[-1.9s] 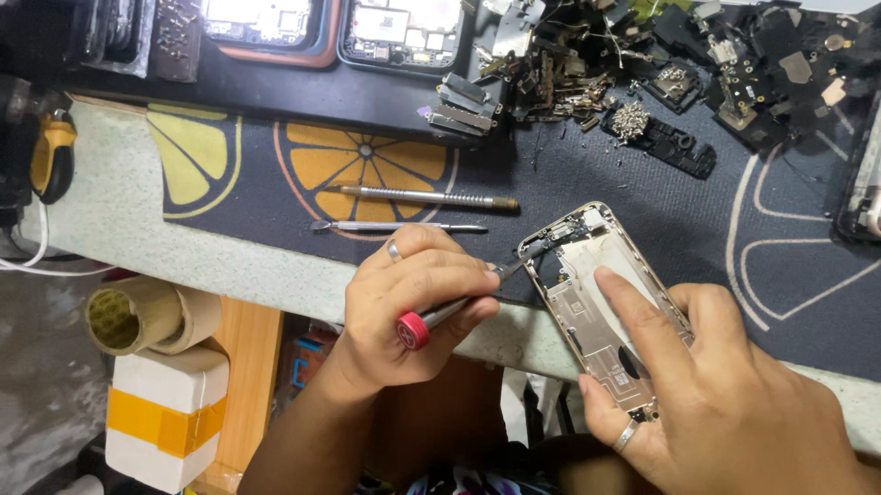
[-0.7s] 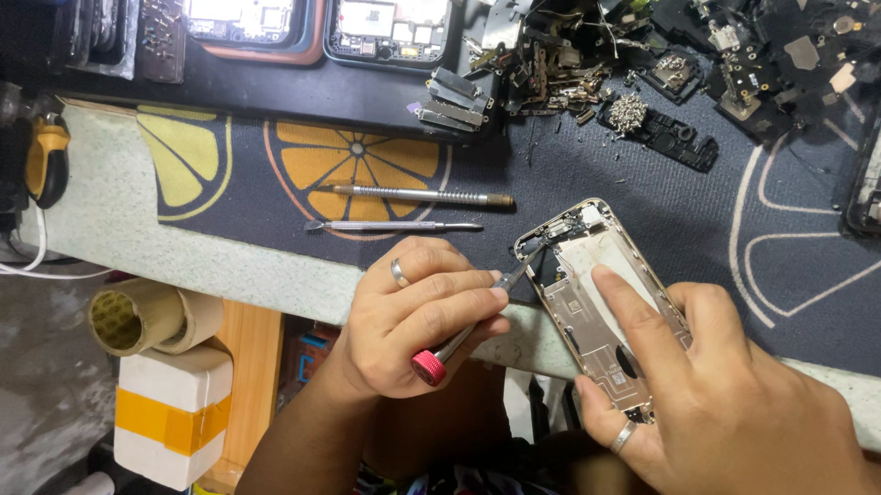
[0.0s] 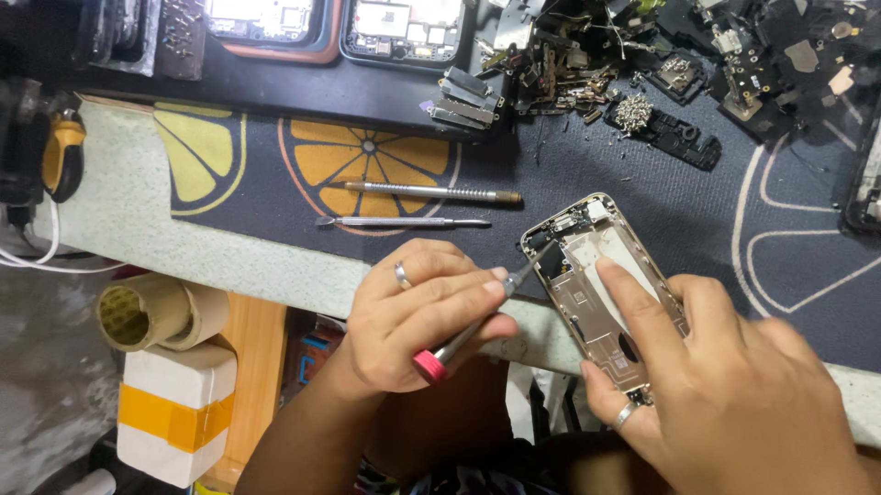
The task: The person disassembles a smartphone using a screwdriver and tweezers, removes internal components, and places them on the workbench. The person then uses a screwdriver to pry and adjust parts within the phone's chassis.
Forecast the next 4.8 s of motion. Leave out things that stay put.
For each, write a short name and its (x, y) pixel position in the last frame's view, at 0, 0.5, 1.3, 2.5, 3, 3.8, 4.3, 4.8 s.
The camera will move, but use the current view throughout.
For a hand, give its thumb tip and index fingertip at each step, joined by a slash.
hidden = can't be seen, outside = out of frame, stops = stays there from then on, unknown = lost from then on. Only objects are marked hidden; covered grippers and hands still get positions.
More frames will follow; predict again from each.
precision screwdriver with red cap: (491, 304) (488, 315) (467, 306) (449, 287) (490, 309) (493, 311) (488, 307) (454, 278)
gold smartphone chassis: (606, 300) (594, 276) (596, 283) (610, 293) (601, 295) (600, 298) (598, 295) (593, 289)
left hand: (521, 320)/(499, 284) (514, 343)/(494, 298) (498, 324)/(468, 284) (469, 259)/(458, 265) (502, 284)/(498, 289) (512, 292)/(505, 295) (512, 286)/(501, 286) (486, 273)/(467, 266)
right hand: (596, 375)/(618, 267) (578, 318)/(596, 245) (625, 173)/(671, 101) (571, 343)/(600, 260) (568, 345)/(597, 261) (571, 348)/(600, 264) (571, 348)/(601, 264) (597, 350)/(607, 264)

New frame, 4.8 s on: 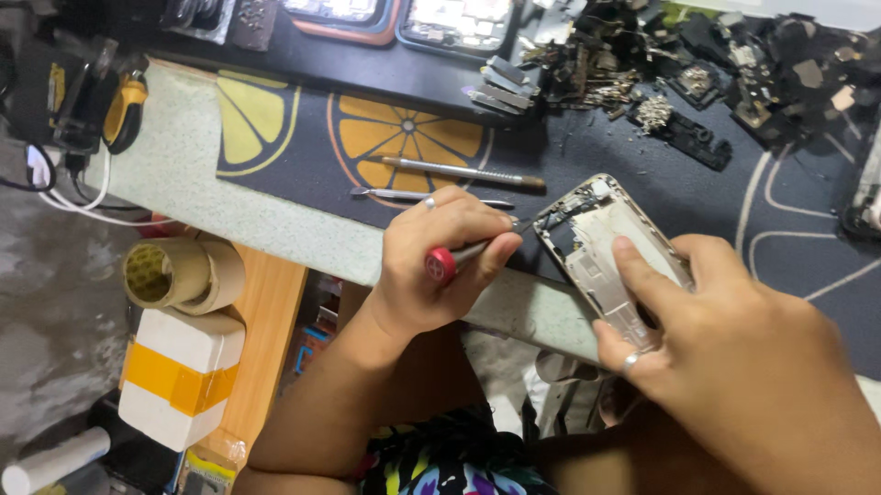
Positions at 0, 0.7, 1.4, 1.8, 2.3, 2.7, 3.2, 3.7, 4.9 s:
precision screwdriver with red cap: (489, 242) (536, 265) (502, 271) (525, 270) (466, 209) (453, 217) (458, 238) (489, 284) (501, 275)
gold smartphone chassis: (613, 264) (607, 259) (610, 261) (615, 261) (596, 262) (559, 260) (543, 256) stops
left hand: (517, 240)/(502, 230) (539, 269)/(532, 252) (526, 265)/(511, 250) (545, 267)/(533, 246) (464, 223)/(457, 200) (447, 237)/(425, 220) (457, 250)/(439, 241) (476, 297)/(478, 292) (497, 277)/(470, 288)
right hand: (609, 331)/(625, 253) (607, 324)/(624, 248) (605, 326)/(625, 251) (608, 325)/(627, 251) (573, 332)/(609, 247) (561, 299)/(579, 242) (563, 257)/(584, 215) (556, 213)/(549, 195) (566, 206)/(554, 198)

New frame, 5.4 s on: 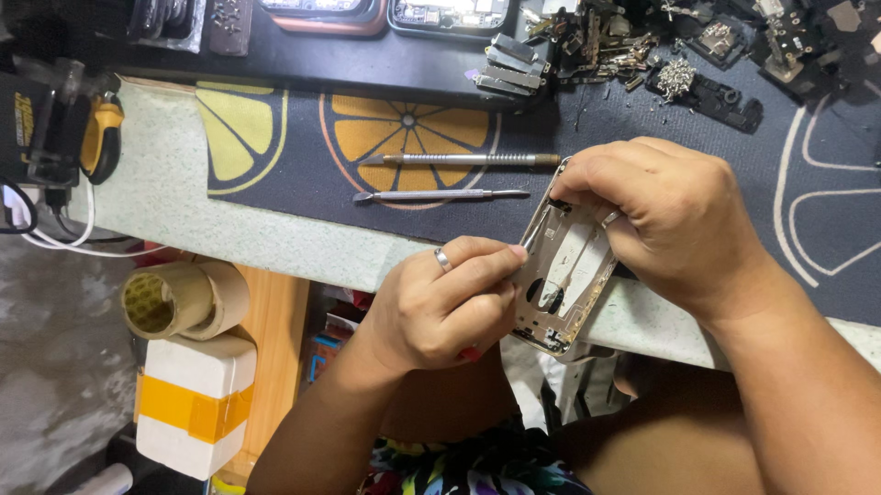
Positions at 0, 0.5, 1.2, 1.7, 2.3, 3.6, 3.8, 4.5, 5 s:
precision screwdriver with red cap: (516, 268) (471, 233) (398, 144) (424, 173) stops
metal craft knife with ribbed handle: (461, 159) (461, 159) (461, 159) (461, 159) (474, 163) (514, 311) (518, 309) (520, 293) (521, 306)
left hand: (511, 283)/(489, 294) (477, 253)/(464, 253) (371, 130)/(377, 128) (415, 184)/(428, 163) (445, 163)/(449, 154) (517, 327)/(529, 299) (517, 326)/(531, 297) (519, 305)/(525, 293) (531, 322)/(538, 303)
right hand: (580, 194)/(567, 187) (579, 198)/(567, 186) (588, 216)/(565, 199) (583, 226)/(561, 197) (585, 231)/(568, 197) (578, 208)/(566, 194) (579, 207)/(566, 195) stops

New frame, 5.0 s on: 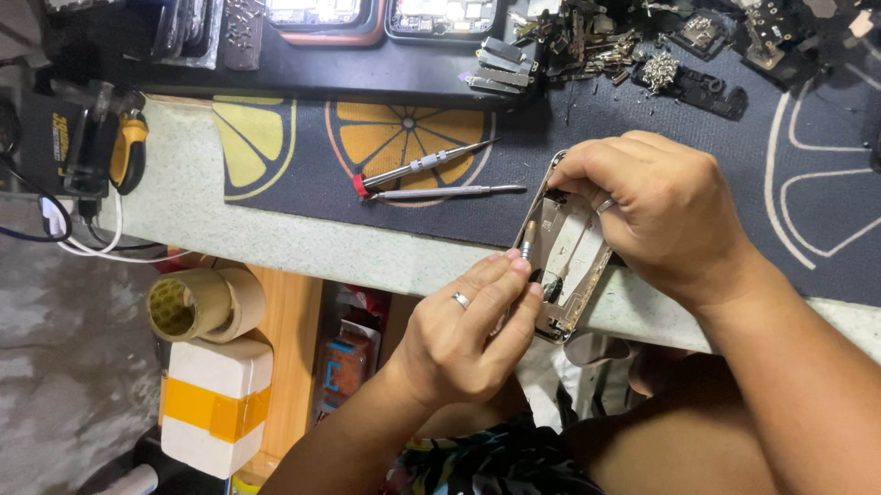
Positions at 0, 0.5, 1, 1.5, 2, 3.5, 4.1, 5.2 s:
metal craft knife with ribbed handle: (515, 282) (506, 278) (497, 280) (486, 269) (490, 274) (541, 287) (505, 295) (511, 293)
black charging port flex cable: (557, 193) (557, 193) (557, 193) (557, 193) (557, 193) (557, 193) (562, 188) (533, 186)
left hand: (529, 302)/(534, 282) (518, 290)/(518, 275) (509, 290)/(512, 276) (502, 274)/(496, 264) (496, 280)/(504, 260) (546, 316)/(555, 288) (525, 287)/(521, 277) (523, 292)/(525, 278)
right hand: (568, 185)/(566, 179) (571, 182)/(566, 175) (571, 177)/(569, 171) (588, 173)/(571, 168) (578, 174)/(573, 167) (578, 217)/(575, 183) (551, 211)/(575, 171) (560, 195)/(558, 187)

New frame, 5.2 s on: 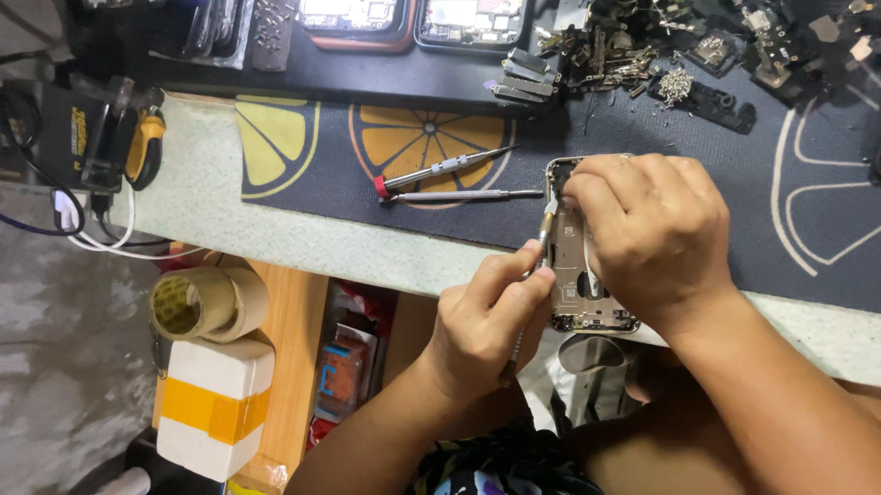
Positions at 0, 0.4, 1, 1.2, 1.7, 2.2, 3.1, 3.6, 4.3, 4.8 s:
metal craft knife with ribbed handle: (531, 285) (533, 284) (540, 281) (540, 281) (536, 280) (536, 280) (532, 280) (524, 284) (531, 282) (505, 289)
black charging port flex cable: (569, 177) (565, 179) (566, 179) (565, 179) (576, 173) (574, 179) (583, 171) (578, 182) (584, 171) (585, 192)
left hand: (541, 286)/(545, 270) (544, 284)/(545, 267) (542, 285)/(552, 262) (542, 287)/(555, 262) (547, 280)/(549, 261) (545, 280)/(550, 261) (550, 276)/(552, 267) (545, 279)/(541, 276) (549, 277)/(543, 272) (526, 273)/(524, 267)
right hand: (580, 194)/(579, 187) (586, 187)/(588, 194) (590, 188)/(586, 192) (591, 185)/(585, 190) (596, 176)/(604, 182) (597, 187)/(598, 170) (592, 201)/(595, 183) (577, 206)/(587, 172) (591, 179)/(606, 185) (593, 211)/(604, 185)

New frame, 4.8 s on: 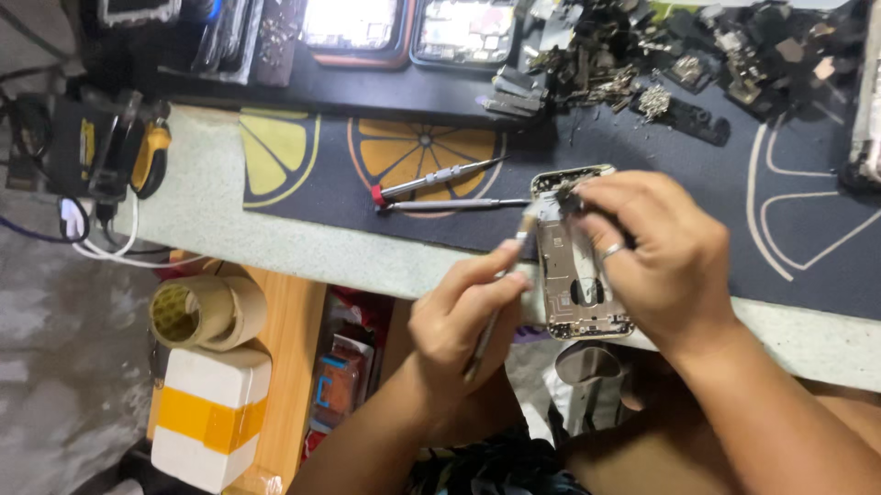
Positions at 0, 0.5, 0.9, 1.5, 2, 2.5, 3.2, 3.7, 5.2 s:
gold smartphone chassis: (581, 253) (601, 227) (610, 225) (642, 239) stops
metal craft knife with ribbed handle: (501, 292) (500, 274) (509, 277) (408, 161) (400, 146) (431, 167) (444, 173) stops
black charging port flex cable: (575, 197) (587, 213) (598, 222) (665, 191) (651, 195) (698, 138) (698, 140) (710, 140) (716, 174)
left hand: (521, 275)/(519, 268) (507, 278)/(511, 266) (515, 283)/(520, 271) (387, 163)/(344, 126) (405, 151)/(389, 149) (506, 147)/(503, 137) (675, 120)/(683, 110) (679, 148)/(683, 120) (682, 177)/(706, 146)
right hand: (585, 215)/(595, 191) (583, 283)/(578, 235) (590, 276)/(600, 239) (728, 174)/(717, 180) (710, 180)/(690, 186) (675, 203)/(686, 176) (758, 163)/(755, 138) (723, 178)/(751, 118) (755, 177)/(746, 149)

